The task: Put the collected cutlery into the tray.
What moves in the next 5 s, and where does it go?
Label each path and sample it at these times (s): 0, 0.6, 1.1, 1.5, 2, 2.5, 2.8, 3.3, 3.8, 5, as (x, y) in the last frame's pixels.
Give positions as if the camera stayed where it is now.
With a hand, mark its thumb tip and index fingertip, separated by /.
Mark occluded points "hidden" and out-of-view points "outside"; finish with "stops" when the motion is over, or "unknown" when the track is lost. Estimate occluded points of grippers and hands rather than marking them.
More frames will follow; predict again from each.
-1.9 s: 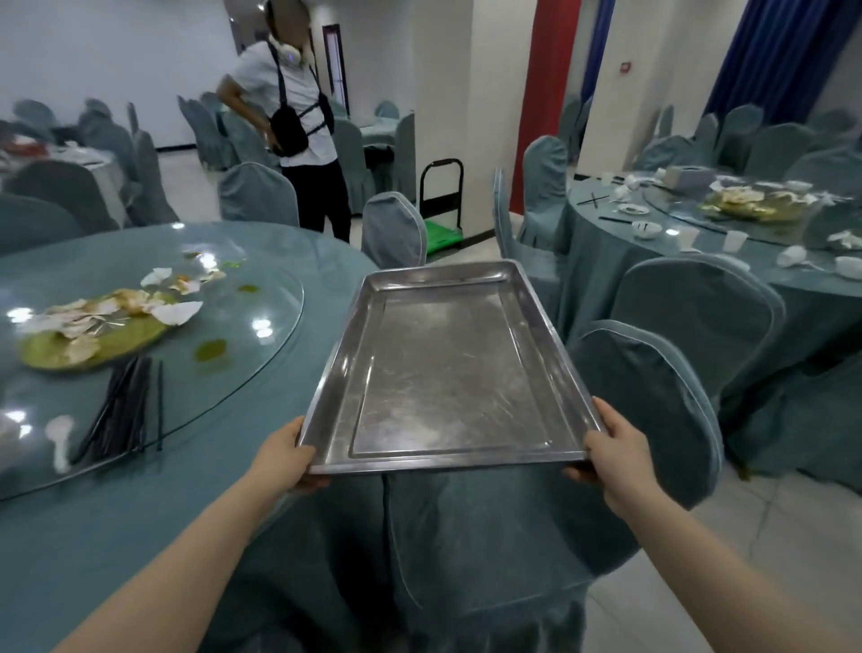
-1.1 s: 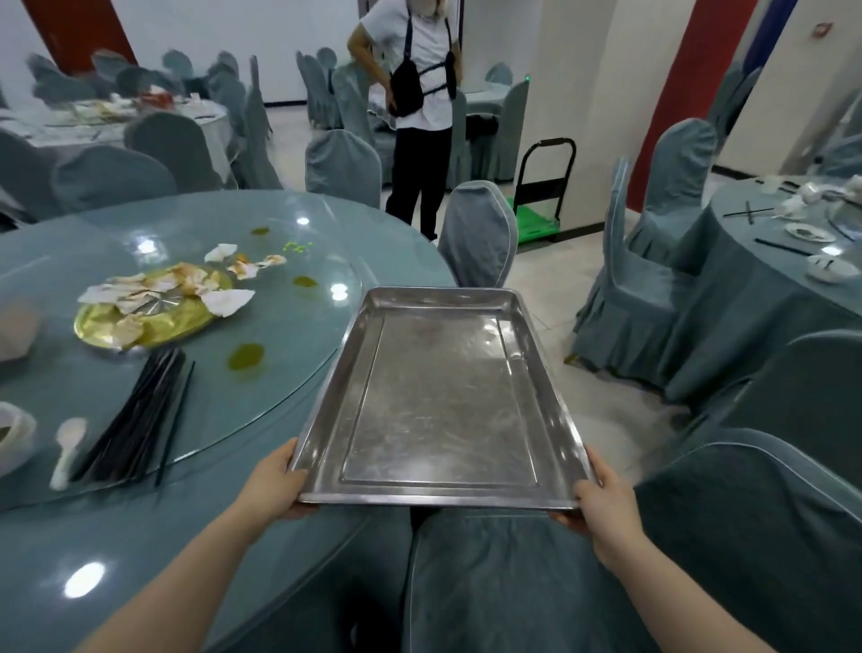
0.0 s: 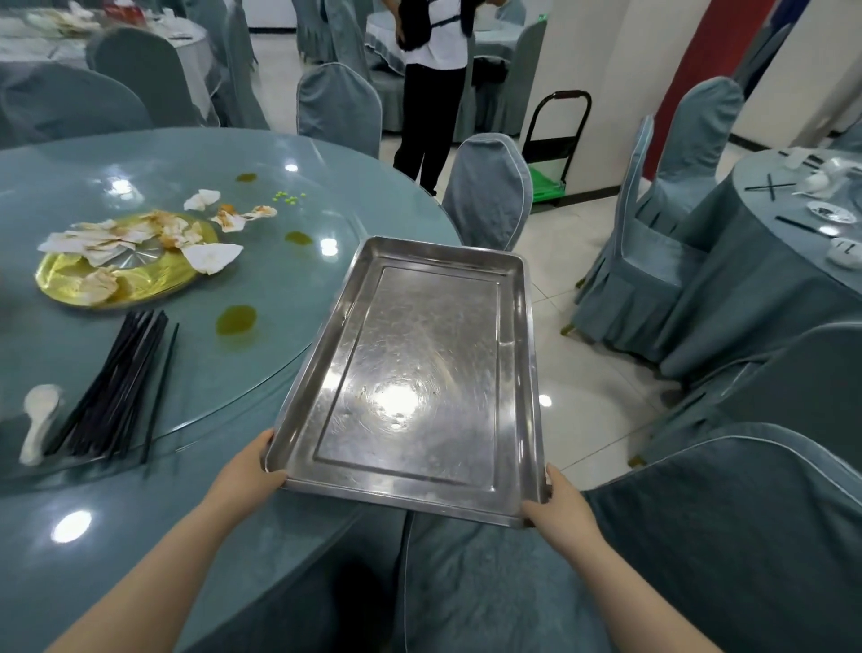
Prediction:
steel tray: (420, 377) (450, 353) stops
bundle of black chopsticks: (119, 385) (119, 385) (119, 385) (119, 385) (119, 385) (112, 386) (121, 381) (141, 380) (147, 381) (164, 355)
left hand: (284, 474)/(278, 429) (245, 491)/(238, 450) (84, 539)/(78, 500) outside outside (51, 446)/(59, 413) (139, 424)/(73, 416) (119, 435)/(86, 433) (106, 445)/(92, 439) (80, 421)/(69, 412)
right hand: (525, 508)/(527, 482) (543, 494)/(542, 454) (387, 455)/(376, 422) (244, 447)/(231, 420) (186, 406)/(160, 383) (145, 389)/(80, 372) (141, 398)/(87, 396) (142, 399)/(114, 401) (142, 400)/(115, 404) (155, 370)/(136, 367)

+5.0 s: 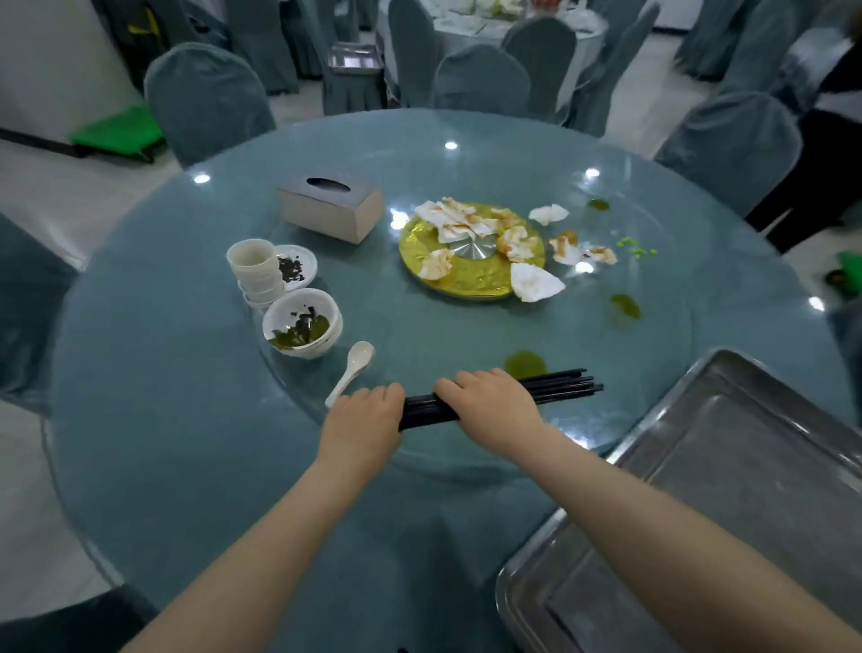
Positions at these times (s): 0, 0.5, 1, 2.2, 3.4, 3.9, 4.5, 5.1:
bundle of black chopsticks: (478, 400) (683, 610) outside hidden outside stops
white soup spoon: (353, 369) (353, 369) (353, 369) (353, 369) (353, 369) (486, 399) (705, 577) outside
white bowls with green sauce: (302, 323) (302, 323) (302, 323) (302, 323) (390, 377) (421, 406) (553, 449) (698, 555)
left hand: (392, 424)/(391, 413) (572, 554)/(592, 544) (550, 629)/(578, 566) (352, 484)/(353, 454) (383, 400)/(388, 407) (399, 433)/(401, 418) (518, 464)/(525, 455) (647, 548)/(658, 536)
right hand: (462, 408)/(450, 394) (666, 612)/(659, 591) outside (397, 469)/(405, 422) (480, 434)/(501, 422) (498, 426)/(499, 430) (704, 633)/(703, 602) outside

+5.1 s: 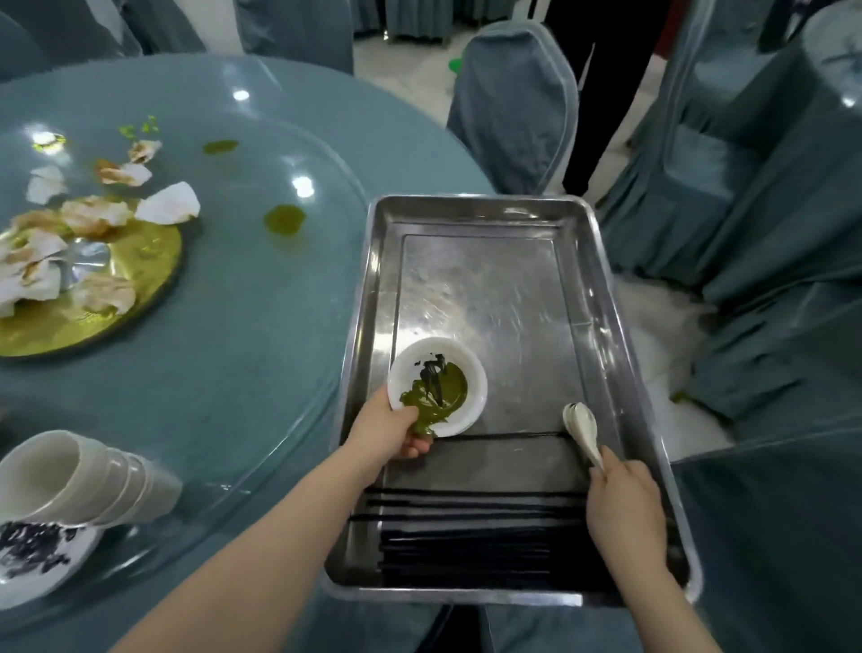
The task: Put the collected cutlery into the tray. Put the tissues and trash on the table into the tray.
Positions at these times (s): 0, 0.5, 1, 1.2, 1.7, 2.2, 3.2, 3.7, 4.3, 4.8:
white soup spoon: (583, 431) (595, 435) (599, 452) stops
white bowls with green sauce: (436, 386) (458, 384) stops
stack of white cups: (88, 482) (88, 482) (88, 482) (88, 482) (88, 482) (220, 432) (541, 306) (577, 338) (531, 365) (555, 361)
small white plate with dark scraps: (34, 555) (34, 555) (34, 555) (34, 555) (34, 555) (60, 519) (276, 388) (378, 307) (417, 316) (419, 318)
left hand: (413, 411)/(416, 393) (428, 395)/(411, 390) (310, 422)/(318, 399) (181, 440)/(186, 415) outside (35, 587)/(8, 588) (224, 439)/(225, 419) (338, 340)/(340, 319) (385, 325)/(388, 319) (322, 345)/(326, 337)
right hand: (599, 467)/(601, 458) (576, 463)/(608, 435) (478, 414)/(496, 374) (378, 403)/(386, 360) (179, 486)/(181, 413) (129, 515)/(131, 451) (493, 355)/(511, 325) (555, 345)/(567, 335) (523, 351)/(541, 347) (462, 318)/(472, 285)

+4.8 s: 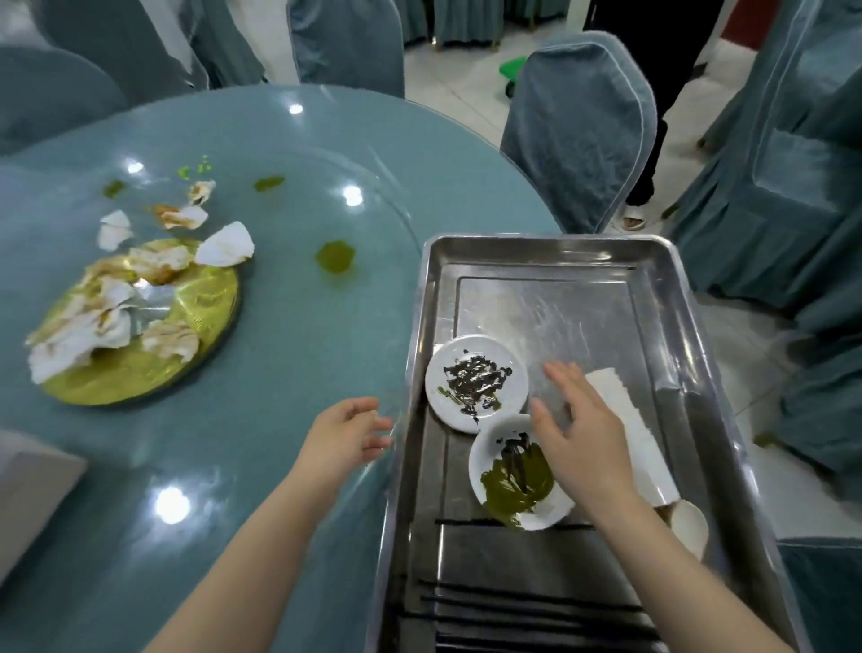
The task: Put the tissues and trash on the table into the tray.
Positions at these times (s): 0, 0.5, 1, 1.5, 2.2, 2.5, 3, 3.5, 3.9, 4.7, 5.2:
glass turntable with gold center: (144, 310) (144, 310) (144, 310) (144, 314) (145, 313) (150, 313) (148, 314) (132, 315) (130, 316) (119, 316) (113, 315)
bunch of stained crumpled tissues: (121, 303) (121, 303) (121, 303) (121, 303) (121, 303) (159, 369) (261, 334) (229, 341) (282, 334) (278, 305) (183, 319)
left hand: (373, 419)/(377, 407) (155, 532)/(144, 506) (120, 484)/(91, 457) (171, 399)/(87, 392) (126, 415)/(56, 383) (101, 420)/(48, 374) (47, 409)/(2, 369) (122, 372)/(81, 350) (149, 379)/(116, 355) (126, 400)/(93, 362) (95, 411)/(77, 356)
right hand: (529, 400)/(539, 359) (318, 441)/(323, 396) (244, 412)/(237, 364) (225, 387)/(220, 369) (154, 363)/(149, 356) (108, 381)/(97, 364) (205, 344)/(206, 314) (182, 352)/(168, 333) (239, 356)/(236, 321) (236, 324)/(233, 304) (109, 339)/(121, 302)

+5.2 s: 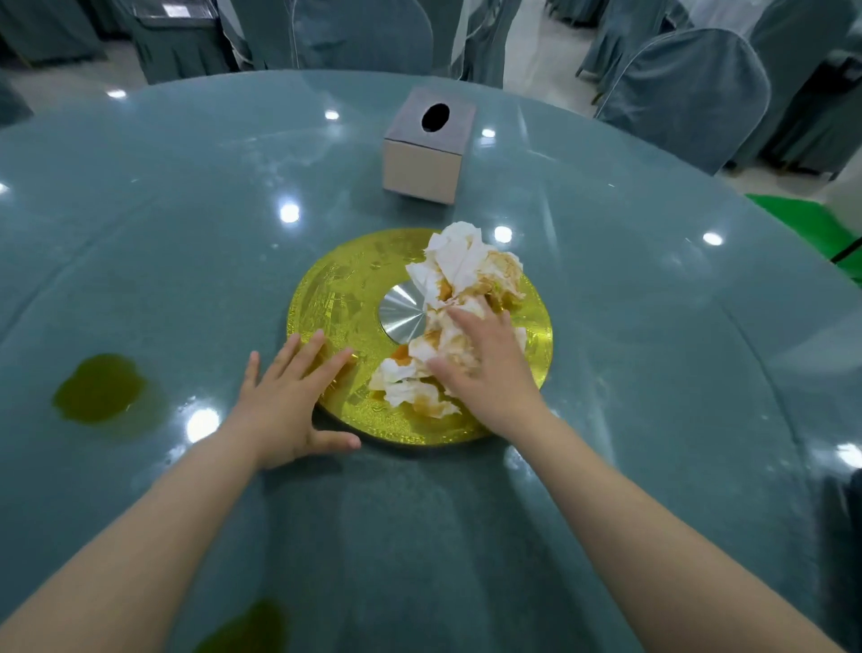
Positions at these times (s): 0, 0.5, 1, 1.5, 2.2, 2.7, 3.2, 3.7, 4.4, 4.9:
bunch of stained crumpled tissues: (451, 343) (450, 334) (495, 358) (493, 374) (456, 353) (405, 315) (380, 377) (489, 558) outside outside
left hand: (358, 444)/(348, 339) (323, 420)/(320, 320) (295, 373)/(278, 286) (388, 439)/(351, 333) (355, 461)/(321, 348) (306, 436)/(301, 327) (274, 446)/(264, 358) (270, 634)/(281, 497) outside outside
right hand: (422, 358)/(442, 309) (452, 390)/(440, 360) (513, 417)/(505, 374) (495, 467)/(510, 384) (481, 397)/(493, 383) (380, 361)/(403, 292) (405, 388)/(397, 342) (530, 587)/(512, 564) unknown

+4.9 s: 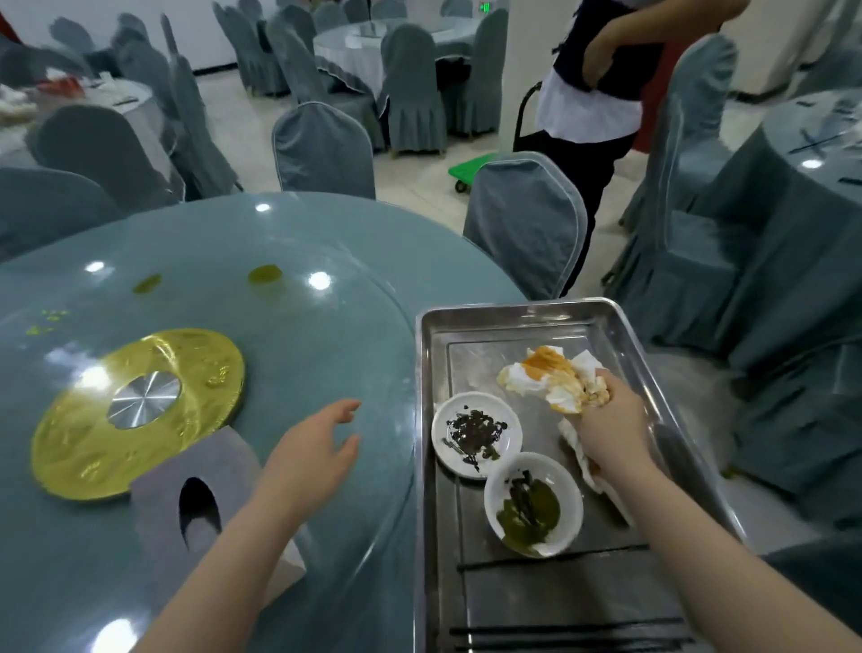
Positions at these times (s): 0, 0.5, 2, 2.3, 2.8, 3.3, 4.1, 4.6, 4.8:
bunch of stained crumpled tissues: (556, 380) (499, 352) (471, 357) stops
clean white tissue: hidden hidden hidden hidden hidden hidden outside outside (5, 537)
left hand: (353, 433)/(353, 397) (350, 421)/(347, 395) (32, 648)/outside (23, 643)/outside outside outside outside outside outside
right hand: (567, 395)/(565, 378) (501, 355)/(503, 345) (225, 479)/(220, 462) (85, 553)/(84, 535) outside outside outside outside (42, 520)/(46, 511)

